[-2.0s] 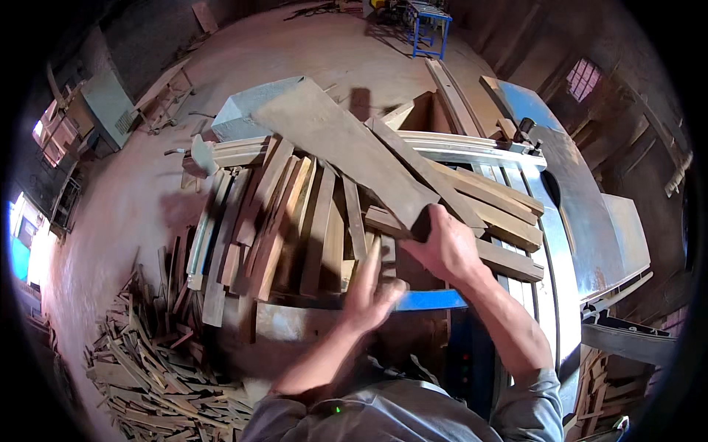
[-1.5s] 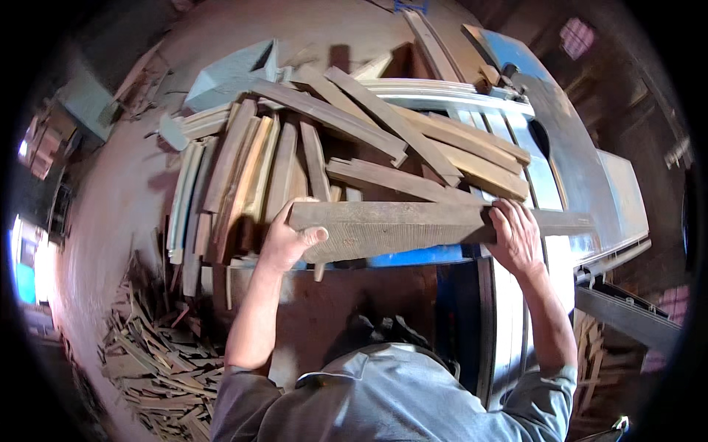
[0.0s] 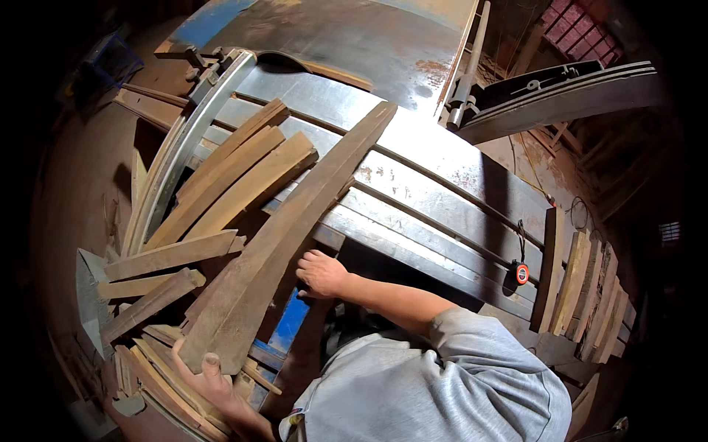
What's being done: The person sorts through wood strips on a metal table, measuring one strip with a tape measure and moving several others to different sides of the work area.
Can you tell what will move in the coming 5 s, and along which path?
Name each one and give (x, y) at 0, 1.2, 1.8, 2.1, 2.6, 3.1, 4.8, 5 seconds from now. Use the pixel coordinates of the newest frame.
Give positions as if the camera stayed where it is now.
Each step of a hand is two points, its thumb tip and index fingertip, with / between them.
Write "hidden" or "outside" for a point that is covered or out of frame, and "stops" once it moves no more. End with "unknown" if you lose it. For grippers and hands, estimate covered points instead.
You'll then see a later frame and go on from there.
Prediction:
wide tapered wooden plank: (277, 245) (227, 127) (243, 110) (238, 112) (237, 112) (236, 112) (238, 100) (235, 101)
left hand: (206, 354)/(185, 335) (168, 154)/(180, 158) (204, 139)/(210, 140) (205, 138)/(206, 151) (219, 147)/(208, 167) (239, 150)/(216, 131) (236, 125)/(225, 119) (241, 126)/(218, 116)

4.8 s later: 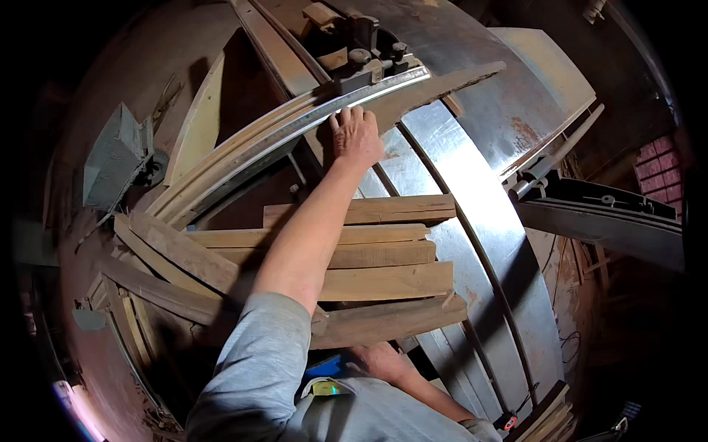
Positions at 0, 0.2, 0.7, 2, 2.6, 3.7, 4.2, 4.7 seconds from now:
wide tapered wooden plank: (393, 107) (389, 108) (386, 106) (385, 107) (377, 110) (376, 104) (371, 101) (366, 103)
left hand: (375, 135)/(366, 120) (381, 142)/(359, 111) (380, 142)/(351, 106) (362, 146)/(338, 117) (329, 137)/(301, 112) (329, 133)/(303, 110) (327, 127)/(305, 108) (332, 123)/(308, 105)
right hand: (349, 365)/(348, 347) (365, 382)/(361, 367) (426, 151)/(421, 159) (385, 120)/(388, 134) (374, 119)/(386, 116) (369, 115)/(385, 116) (368, 109)/(384, 109) (473, 97)/(477, 89)

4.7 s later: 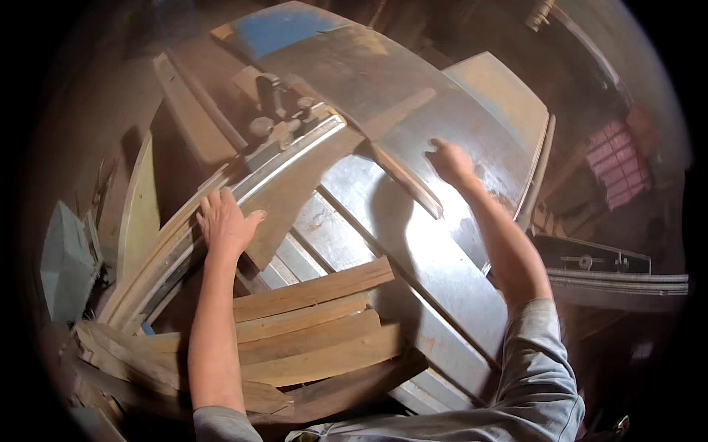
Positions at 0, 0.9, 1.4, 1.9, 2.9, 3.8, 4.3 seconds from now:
wide tapered wooden plank: (297, 183) (271, 208) (282, 200) (260, 234) (421, 431) (444, 419) (491, 434)
narrow tapered wood piece with bark edge: (400, 112) (438, 175) (451, 211) (461, 224) (472, 364) (472, 390) (477, 403)
left hand: (259, 216)/(229, 194) (267, 218)/(230, 192) (270, 236)/(260, 211) (226, 254)/(218, 233) (310, 436)/(297, 407) (397, 420)/(396, 405) outside/(447, 427)
right hand: (423, 156)/(427, 143) (452, 187)/(440, 179) (439, 241)/(454, 229) (467, 254)/(459, 254) (451, 390)/(451, 379) (442, 412)/(460, 403) outside/(458, 433)

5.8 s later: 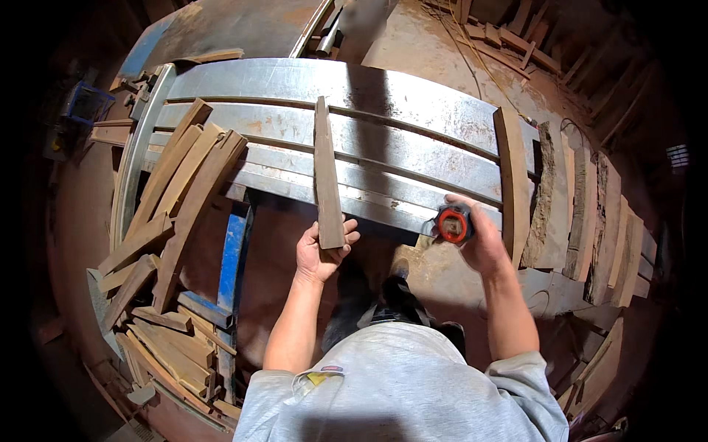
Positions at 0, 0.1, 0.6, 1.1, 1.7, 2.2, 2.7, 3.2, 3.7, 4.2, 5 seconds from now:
narrow tapered wood piece with bark edge: (326, 177) (328, 178) (323, 170) (323, 170) (323, 170) (323, 170) (323, 170) (323, 170) (323, 170) (323, 170) (311, 197)
orange and black tape measure: (452, 224) (435, 247) (364, 280) (350, 293) (327, 319) (332, 319) (335, 317) (339, 316) (341, 316) (364, 274) (459, 180)
left hand: (317, 220)/(341, 215) (314, 221)/(338, 219) (323, 266)/(355, 266) (351, 297)/(351, 281) (327, 292)/(332, 300) (332, 291)/(336, 297) (335, 289)/(338, 294) (338, 288)/(342, 293) (339, 286)/(346, 293) (348, 248)/(344, 241) (307, 264)/(327, 239)
right hand: (468, 205)/(444, 198) (450, 224)/(426, 223) (358, 290)/(357, 266) (353, 282)/(345, 275) (361, 190)/(362, 191) (371, 212)/(370, 206) (372, 224)/(372, 218) (374, 230)/(373, 224) (363, 252)/(362, 245) (358, 287)/(360, 258) (454, 191)/(466, 166)

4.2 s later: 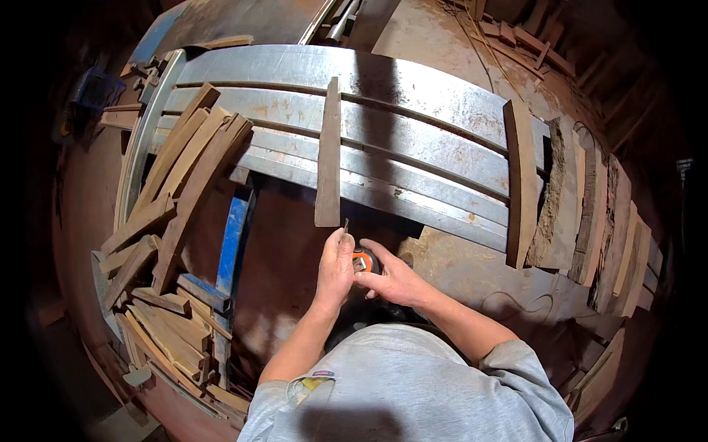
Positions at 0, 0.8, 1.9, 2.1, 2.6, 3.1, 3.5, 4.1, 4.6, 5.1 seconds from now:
narrow tapered wood piece with bark edge: (330, 155) (313, 182) (278, 256) (255, 267) (223, 306) (71, 332) (85, 325) hidden hidden hidden
orange and black tape measure: (363, 263) (465, 172) stops
gray-brown wood strip: (132, 271) (132, 271) (132, 271) (132, 271) (132, 271) (132, 271) (132, 271) (132, 271) (131, 271) (127, 293)
left hand: (348, 236)/(345, 229) (305, 249)/(328, 225) (307, 332)/(266, 318) (293, 344)/(269, 322) (279, 356)/(271, 332) (72, 327)/(84, 316) (145, 255)/(135, 245) (144, 280)/(156, 277) (132, 250)/(144, 269) (140, 290)/(143, 277)
right hand: (355, 275)/(360, 247) (460, 184)/(474, 158) (265, 289)/(263, 273) (249, 304)/(239, 290) (225, 328)/(222, 309) (218, 281)/(223, 268) (224, 266)/(229, 259) (259, 226)/(260, 221) (271, 201)/(274, 198) (260, 197)/(263, 194)

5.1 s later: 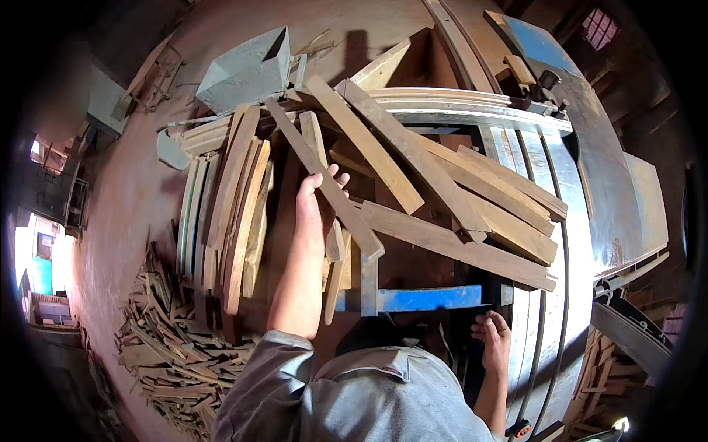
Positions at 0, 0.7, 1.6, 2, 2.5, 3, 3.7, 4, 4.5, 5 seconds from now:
gray-brown wood strip: (324, 180) (318, 212) (224, 231) (198, 209) (207, 198) (203, 208) stops
yellowish wood strip: (365, 144) (365, 144) (365, 144) (365, 144) (365, 144) (365, 144) (363, 144) (367, 147) (374, 193) (349, 205)
left hand: (320, 176)/(331, 166) (321, 220)/(336, 211) (237, 217)/(242, 211) (203, 241)/(192, 234) (205, 240)/(196, 235) (190, 205)/(180, 199) (374, 147)/(351, 137) (357, 163)/(362, 144) (340, 164)/(369, 165) (343, 188)/(344, 188)
right hand: (488, 320)/(484, 312) (481, 325)/(479, 318) (486, 319)/(484, 313) (491, 314)/(490, 307) (486, 301)/(484, 292) (484, 307)/(482, 299) (484, 328)/(484, 321) (486, 325)/(485, 317) (484, 323)/(483, 314) (486, 317)/(484, 309)

